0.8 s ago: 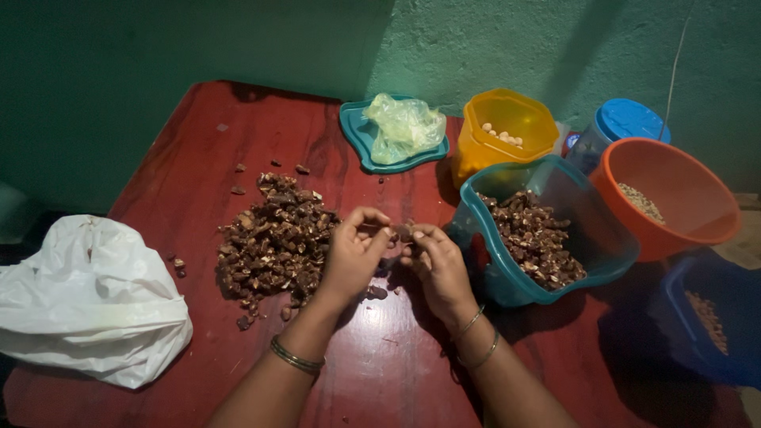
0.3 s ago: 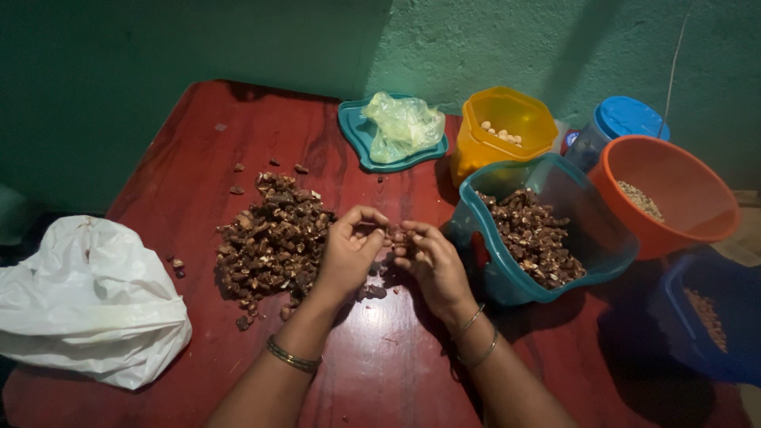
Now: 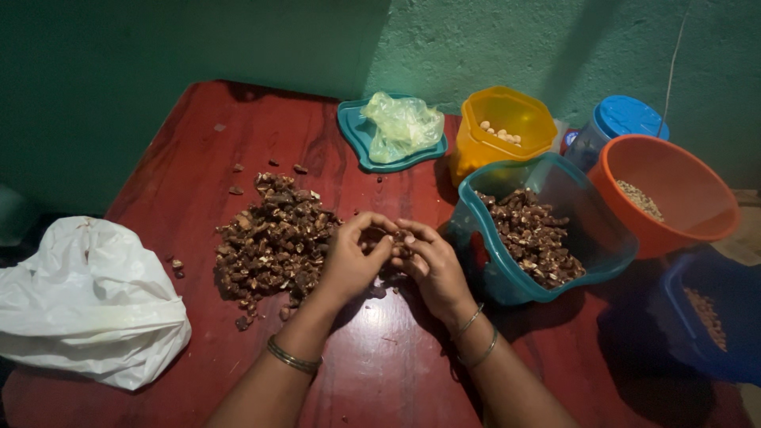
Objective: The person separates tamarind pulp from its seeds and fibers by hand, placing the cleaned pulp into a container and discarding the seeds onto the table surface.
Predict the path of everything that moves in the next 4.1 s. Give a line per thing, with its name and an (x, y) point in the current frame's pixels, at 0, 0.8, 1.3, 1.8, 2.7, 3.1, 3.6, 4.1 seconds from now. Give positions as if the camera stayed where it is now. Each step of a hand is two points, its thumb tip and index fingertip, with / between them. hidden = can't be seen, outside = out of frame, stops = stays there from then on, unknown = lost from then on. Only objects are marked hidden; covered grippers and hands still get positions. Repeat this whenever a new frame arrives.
left hand: (391, 239)/(393, 229) (397, 242)/(397, 229) (383, 229)/(380, 217) (365, 257)/(368, 236) (368, 225)/(380, 219) (389, 233)/(388, 216) (389, 233)/(395, 221) (381, 226)/(386, 209)
right hand: (411, 238)/(399, 225) (414, 233)/(394, 232) (431, 230)/(421, 228) (408, 239)/(409, 234) (402, 237)/(402, 227) (399, 237)/(396, 230) (411, 234)/(400, 230) (419, 231)/(403, 231)

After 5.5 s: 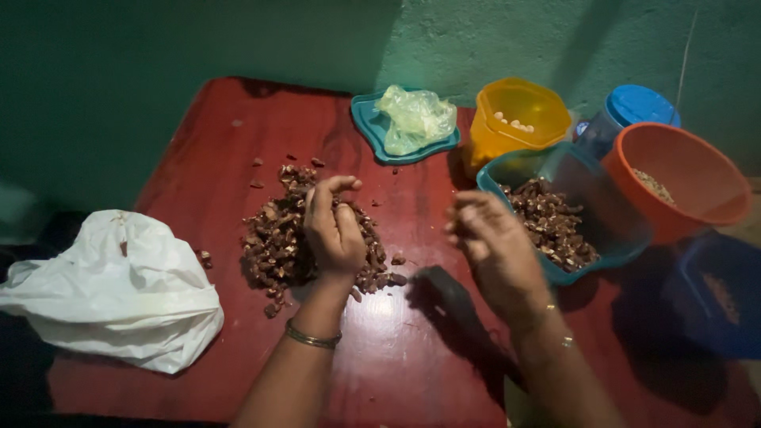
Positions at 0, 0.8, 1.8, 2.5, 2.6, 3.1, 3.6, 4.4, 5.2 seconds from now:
handful of brown tamarind pieces: hidden (370, 274) (387, 255) (405, 244) (415, 241) (404, 257) (427, 239) hidden hidden
left hand: (338, 204)/(351, 180) (328, 205)/(339, 182) (373, 212)/(377, 196) (370, 213)/(378, 201) (369, 215)/(379, 202) (369, 215)/(379, 201) (390, 233)/(396, 228) (428, 270)/(436, 253) (442, 255)/(450, 239)
right hand: (469, 213)/(461, 202) (430, 253)/(434, 232) (368, 264)/(381, 240) (399, 248)/(407, 232) (408, 242)/(416, 229) (384, 278)/(394, 252) (413, 247)/(423, 233) (589, 186)/(573, 175) (432, 271)/(429, 242)

